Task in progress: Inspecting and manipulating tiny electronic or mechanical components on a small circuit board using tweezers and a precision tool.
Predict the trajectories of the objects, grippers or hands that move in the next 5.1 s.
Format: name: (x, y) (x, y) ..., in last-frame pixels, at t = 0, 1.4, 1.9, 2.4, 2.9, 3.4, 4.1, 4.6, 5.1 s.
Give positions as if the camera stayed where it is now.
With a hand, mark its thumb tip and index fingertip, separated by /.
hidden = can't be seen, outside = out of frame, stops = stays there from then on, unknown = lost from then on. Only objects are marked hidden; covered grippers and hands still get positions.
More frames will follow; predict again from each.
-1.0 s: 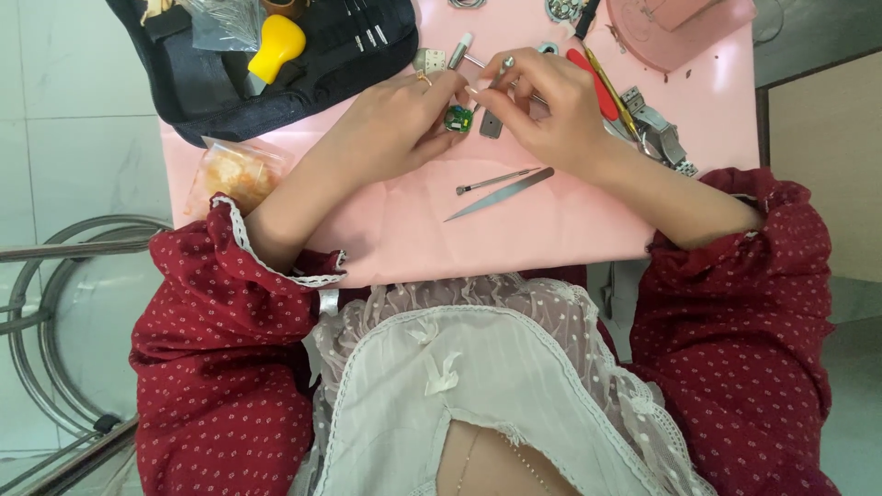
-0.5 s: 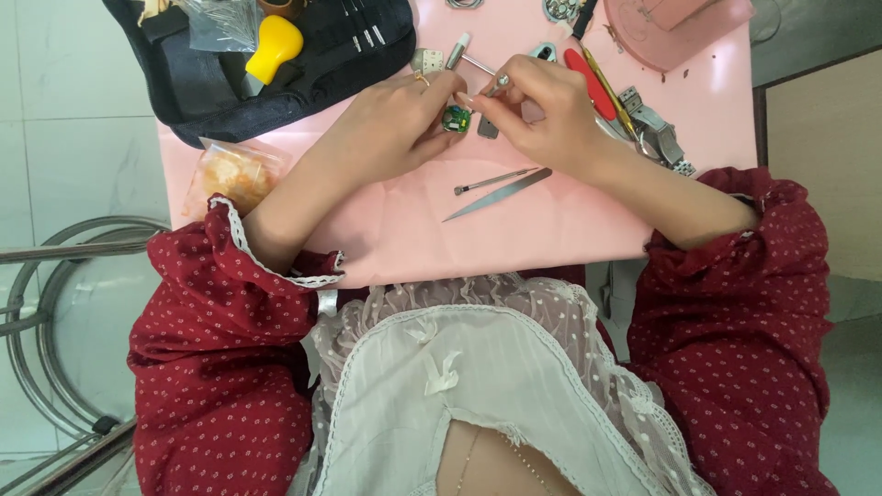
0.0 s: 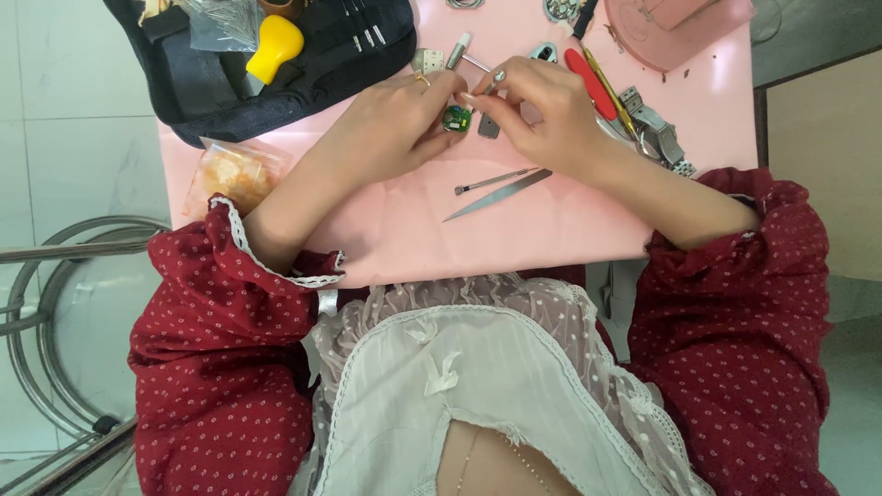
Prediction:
right hand: (469, 97)/(490, 102) (466, 93)/(512, 101) (477, 90)/(501, 95) (463, 102)/(486, 101) (469, 98)/(500, 108) (463, 93)/(488, 99) (468, 94)/(487, 99) (469, 91)/(495, 101) (466, 91)/(495, 100)

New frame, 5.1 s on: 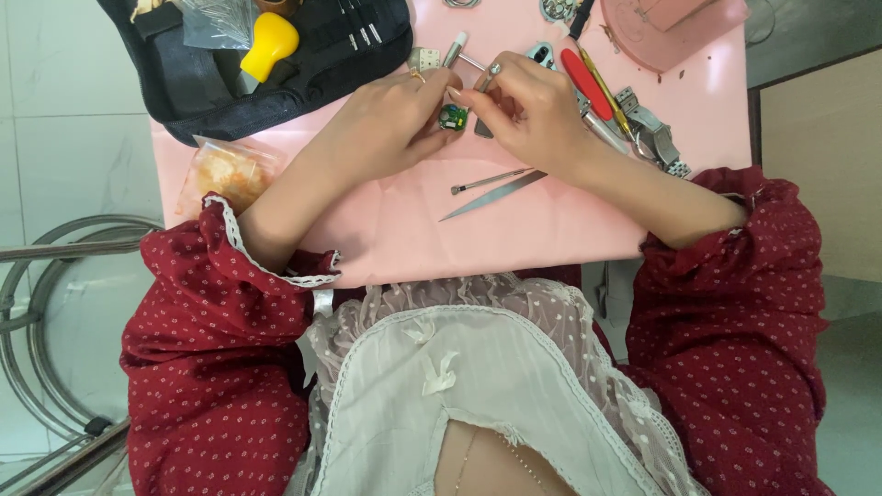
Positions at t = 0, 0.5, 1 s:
small metal precision screwdriver: (484, 84) (483, 90) (503, 69)
right hand: (463, 90)/(492, 99) (466, 96)/(485, 105) (485, 81)/(501, 96)

